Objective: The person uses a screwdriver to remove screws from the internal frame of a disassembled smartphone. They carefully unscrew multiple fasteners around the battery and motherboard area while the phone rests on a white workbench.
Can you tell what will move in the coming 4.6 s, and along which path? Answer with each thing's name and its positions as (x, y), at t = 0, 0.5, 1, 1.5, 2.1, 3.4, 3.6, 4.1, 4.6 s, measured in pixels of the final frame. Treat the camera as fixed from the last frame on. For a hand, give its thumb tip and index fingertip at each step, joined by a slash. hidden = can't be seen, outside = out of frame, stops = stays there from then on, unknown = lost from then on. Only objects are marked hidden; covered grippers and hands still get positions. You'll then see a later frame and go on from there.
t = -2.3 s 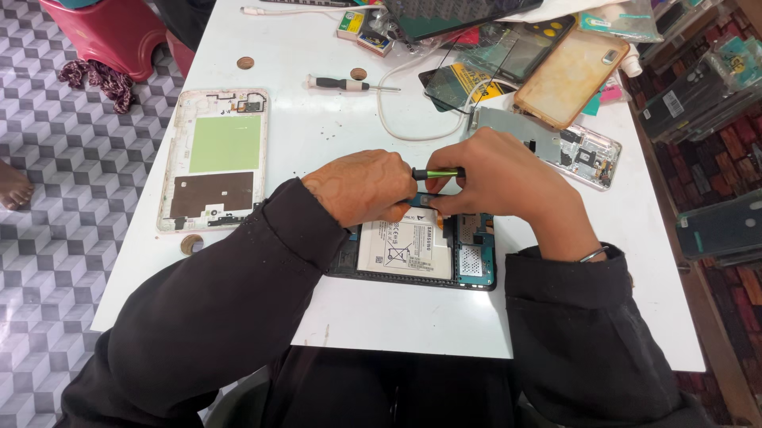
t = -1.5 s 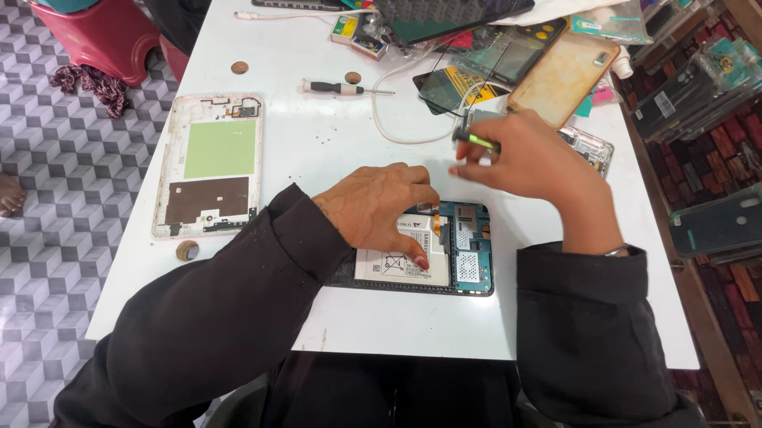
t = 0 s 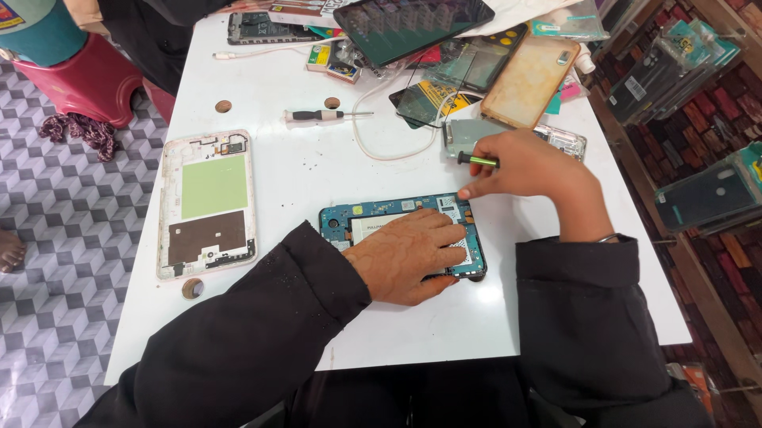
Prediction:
opened tablet with blue circuit board and white battery: (402, 238) (402, 238) (401, 239) (401, 239) (397, 242) (425, 249) stops
green and black screwdriver: (481, 160) (477, 172) (475, 171) (460, 175) (450, 177) (449, 171) (443, 183) (437, 187) (436, 187)
left hand: (453, 285)/(456, 266) (449, 288)/(449, 259) (455, 282)/(457, 220) (457, 279)/(458, 222) (422, 219)/(430, 204) (395, 225)/(369, 240) stops
right hand: (463, 200)/(480, 177) (474, 225)/(469, 192) (472, 223)/(467, 189) (468, 223)/(467, 190) (466, 216)/(463, 186) (440, 194)/(432, 172) (425, 211)/(423, 189) (425, 214)/(421, 200) (424, 214)/(422, 201)

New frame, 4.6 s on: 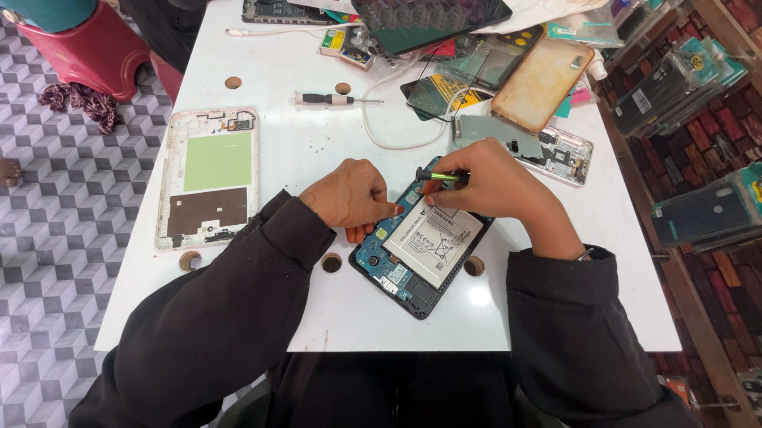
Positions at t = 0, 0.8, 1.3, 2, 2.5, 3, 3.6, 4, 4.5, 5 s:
opened tablet with blue circuit board and white battery: (426, 238) (426, 238) (426, 237) (423, 231) (388, 209) (385, 212) (388, 211) (386, 210) (377, 213) (376, 214)
green and black screwdriver: (445, 177) (444, 177) (450, 165) (475, 126) (485, 170) (480, 151) (478, 156) (445, 162) (436, 170) (434, 170)
left hand: (398, 211)/(374, 223) (398, 214)/(375, 224) (422, 219)/(406, 190) (465, 291)/(415, 184) (375, 264)/(398, 167) (408, 219)/(398, 154) (412, 194)/(402, 180) (409, 193)/(402, 180) (402, 201)/(397, 190) (405, 194)/(393, 193)
right hand: (431, 203)/(429, 191) (430, 203)/(427, 189) (431, 192)/(441, 175) (480, 105)/(509, 66) (486, 176)/(498, 159) (487, 153)/(484, 139) (481, 157)/(484, 146) (447, 183)/(444, 157) (438, 205)/(446, 169) (437, 205)/(445, 168)

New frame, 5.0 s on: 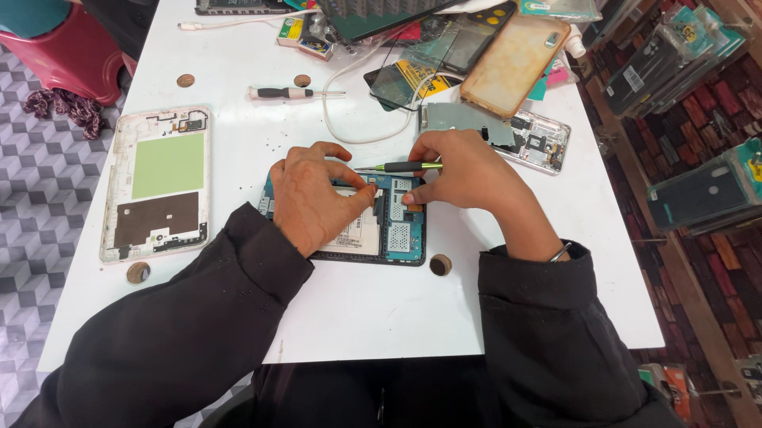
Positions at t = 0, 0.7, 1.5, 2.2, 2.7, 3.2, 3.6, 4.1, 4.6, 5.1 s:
green and black screwdriver: (404, 166) (397, 171) (397, 181) stops
left hand: (372, 194)/(361, 193) (372, 196)/(356, 195) (371, 210)/(356, 208) (371, 206)/(356, 203) (370, 225)/(366, 205) stops
right hand: (408, 204)/(416, 163) (397, 187)/(413, 167) (399, 205)/(417, 182) stops

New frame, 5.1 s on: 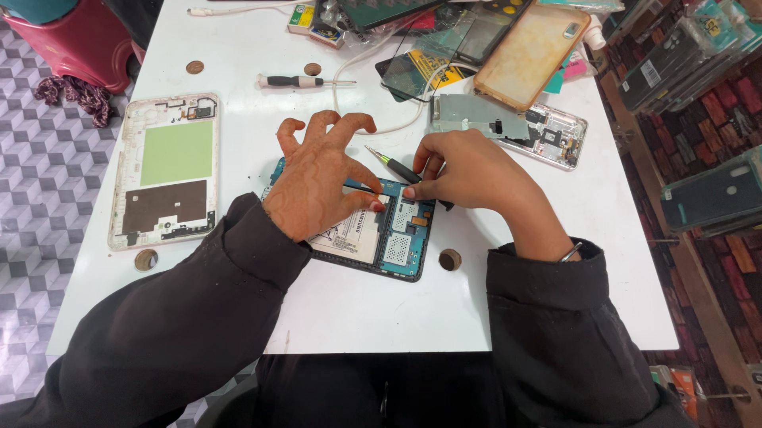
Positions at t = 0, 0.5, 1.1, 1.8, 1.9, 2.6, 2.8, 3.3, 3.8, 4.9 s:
opened tablet with blue circuit board and white battery: (350, 220) (349, 220) (349, 217) (351, 217) (352, 217) (351, 217) (353, 219) (351, 217) (366, 215) (380, 216)
green and black screwdriver: (406, 174) (416, 164) (422, 188) (417, 195) (418, 195) (420, 195) (429, 190) (395, 163) (411, 161) (372, 171)
left hand: (378, 214)/(375, 195) (378, 214)/(364, 172) (381, 212)/(361, 179) (381, 213)/(363, 180) (382, 213)/(364, 180) (383, 209)/(364, 182) (381, 210)/(364, 185) (380, 200)/(363, 186) (331, 182)/(335, 160) (300, 205)/(317, 175)
right hand: (407, 198)/(425, 175) (440, 169)/(427, 160) (451, 187)/(439, 187) (451, 194)/(439, 195) (451, 192)/(440, 195) (472, 184)/(449, 190) (470, 179)/(455, 184) (408, 228)/(416, 160) (427, 213)/(429, 158) (359, 189)/(343, 182)

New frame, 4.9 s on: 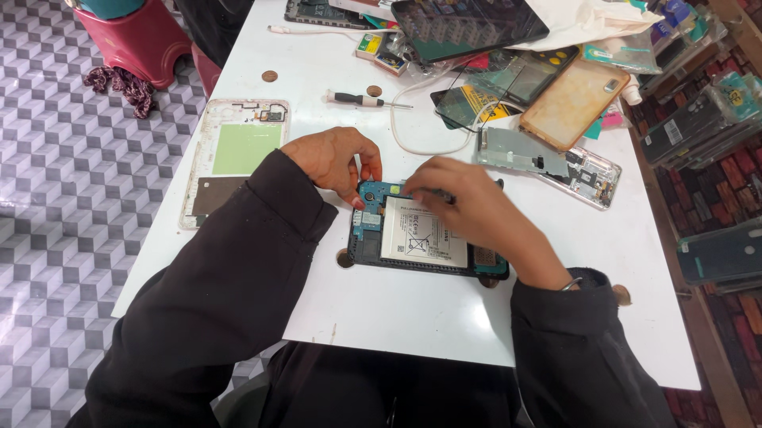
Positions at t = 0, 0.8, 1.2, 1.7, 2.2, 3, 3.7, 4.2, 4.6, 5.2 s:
green and black screwdriver: (458, 184) (458, 184) (458, 184) (458, 184) (458, 184) (458, 184) (458, 184) (448, 160) (452, 155) (442, 158)
left hand: (357, 211)/(374, 185) (358, 213)/(370, 185) (357, 213)/(369, 185) (327, 144)/(328, 124) (328, 147)/(333, 139) (325, 144)/(332, 143) (326, 140)/(342, 130) (361, 147)/(367, 143) (318, 126)/(327, 127) (236, 109)/(240, 100)
right hand: (421, 202)/(408, 194) (407, 218)/(381, 212) (405, 226)/(375, 212) (410, 230)/(379, 214) (398, 222)/(380, 215) (381, 242)/(380, 223) (452, 175)/(445, 156) (458, 163)/(465, 161) (453, 160)/(467, 146) (452, 163)/(458, 152)

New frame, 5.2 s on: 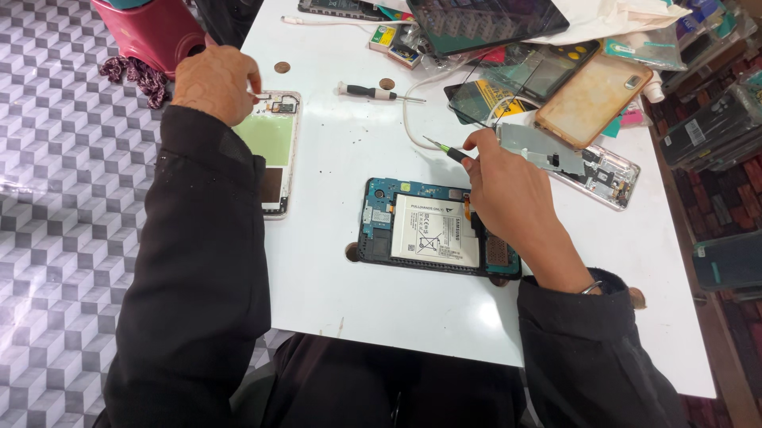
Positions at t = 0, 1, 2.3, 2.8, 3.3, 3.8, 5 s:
opened tablet with blue circuit board and white battery: (439, 228) (439, 228) (439, 228) (439, 229) (439, 231) (449, 225) (475, 219)
green and black screwdriver: (461, 156) (463, 149) (470, 158) (438, 169) (433, 171) (425, 188) (411, 178)
left hand: (250, 100)/(253, 91) (302, 108)/(308, 106) (435, 162)/(446, 158) (365, 205)/(385, 174) (364, 205)/(381, 181) (372, 205)/(391, 176) (399, 184)/(412, 165)
right hand: (469, 161)/(474, 150) (462, 154)/(470, 145) (450, 155)/(460, 146) (432, 175)/(437, 168) (417, 197)/(417, 197) (417, 209)/(417, 204) (412, 191)/(419, 168)

